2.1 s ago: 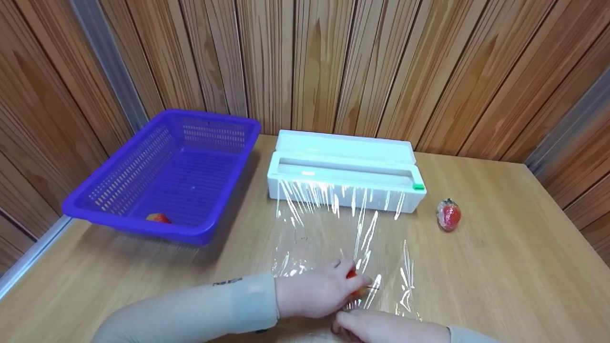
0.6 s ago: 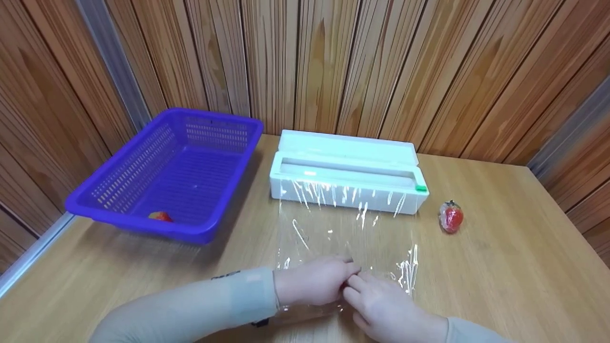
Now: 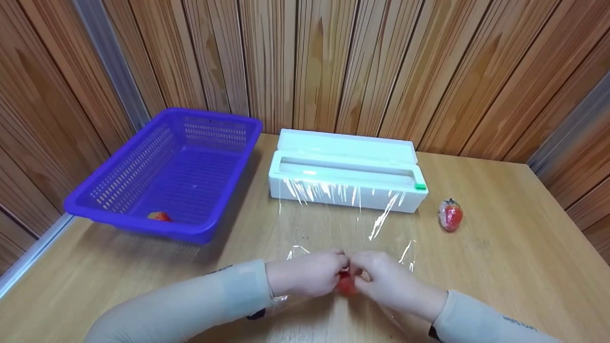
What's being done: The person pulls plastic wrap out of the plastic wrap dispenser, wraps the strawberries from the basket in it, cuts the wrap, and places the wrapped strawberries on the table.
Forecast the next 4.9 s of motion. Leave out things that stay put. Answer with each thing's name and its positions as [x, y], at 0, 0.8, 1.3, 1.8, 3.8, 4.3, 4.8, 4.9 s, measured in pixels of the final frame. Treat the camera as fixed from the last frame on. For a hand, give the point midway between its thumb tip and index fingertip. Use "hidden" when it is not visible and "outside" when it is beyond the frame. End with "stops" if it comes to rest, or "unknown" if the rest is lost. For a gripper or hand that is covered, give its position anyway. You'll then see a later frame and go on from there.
red strawberry: [347, 283] [349, 274] [350, 272] [352, 273] [347, 263] stops
left hand: [351, 277] [348, 274] [349, 275] [349, 274] [283, 240] [301, 258] [296, 254] [292, 251]
right hand: [359, 281] [364, 267] [388, 262] [397, 242] [356, 266] [354, 267] stops

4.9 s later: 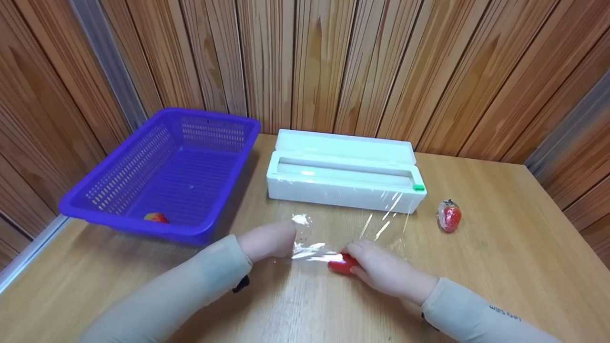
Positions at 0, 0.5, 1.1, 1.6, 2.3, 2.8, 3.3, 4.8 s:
red strawberry: [343, 263] [343, 259] [348, 249] [349, 237] [344, 233] [342, 229] [344, 228] [353, 229]
clear plastic wrap sheet: [343, 230] [343, 230] [343, 218] [345, 214] [344, 210] [342, 211] [340, 216] [360, 221]
left hand: [290, 253] [313, 226] [344, 242] [340, 236] [339, 229] [337, 226] [311, 211] [354, 228]
right hand: [350, 264] [349, 261] [352, 249] [353, 234] [353, 234] [352, 231] [351, 228] [396, 238]

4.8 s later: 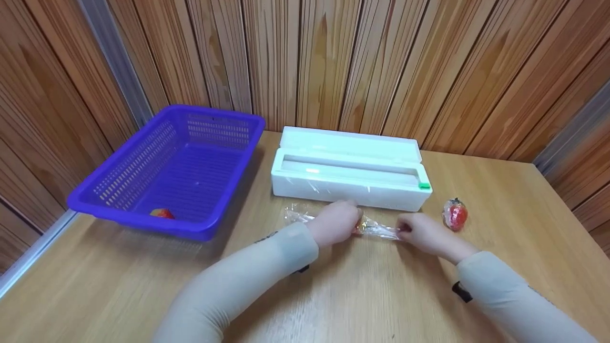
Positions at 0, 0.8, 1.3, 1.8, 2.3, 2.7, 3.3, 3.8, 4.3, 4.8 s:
clear plastic wrap sheet: [364, 219] [365, 220] [367, 220] [328, 215] stops
left hand: [358, 225] [362, 226] [363, 228] [389, 204] [431, 200] [430, 195] [414, 191] [410, 184] [378, 181] unknown
right hand: [401, 236] [428, 185] [415, 186] [416, 187] [423, 189] [425, 190] [418, 188] stops

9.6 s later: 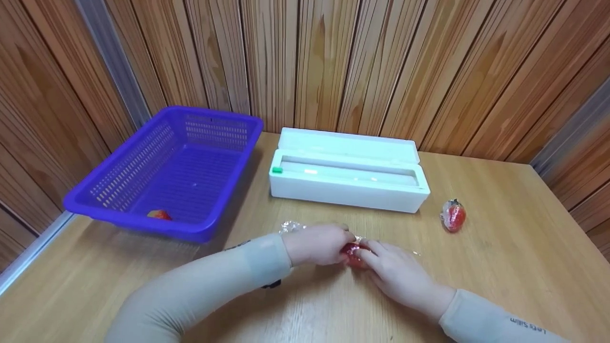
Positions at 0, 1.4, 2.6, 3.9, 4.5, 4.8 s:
red strawberry: [356, 254] [373, 217] [364, 212] [371, 218] [382, 230] [378, 226]
clear plastic wrap sheet: [356, 247] [367, 215] [369, 211] [375, 218] [383, 228] [379, 224]
left hand: [356, 252] [355, 216] [371, 213] [378, 216] [385, 219] [379, 213]
right hand: [363, 264] [378, 221] [375, 215] [387, 203] [396, 200] [395, 207]

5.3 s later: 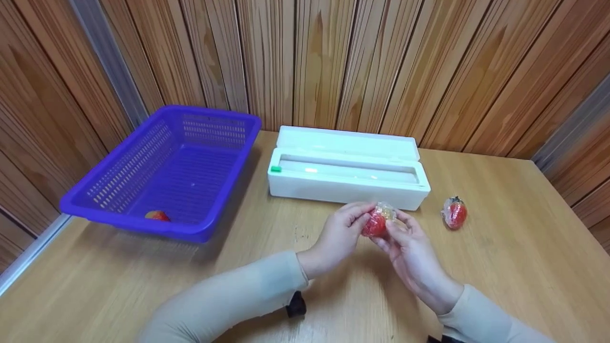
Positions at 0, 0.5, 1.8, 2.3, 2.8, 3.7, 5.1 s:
red strawberry: [378, 222] [413, 229] [492, 224] [488, 222] [489, 222] hidden [488, 222]
clear plastic wrap sheet: [380, 220] [414, 227] [491, 219] [486, 218] [487, 218] hidden [487, 221]
left hand: [379, 210] [414, 219] [506, 243] [503, 242] [500, 242] [445, 215] [300, 171]
right hand: [392, 216] [429, 223] unknown

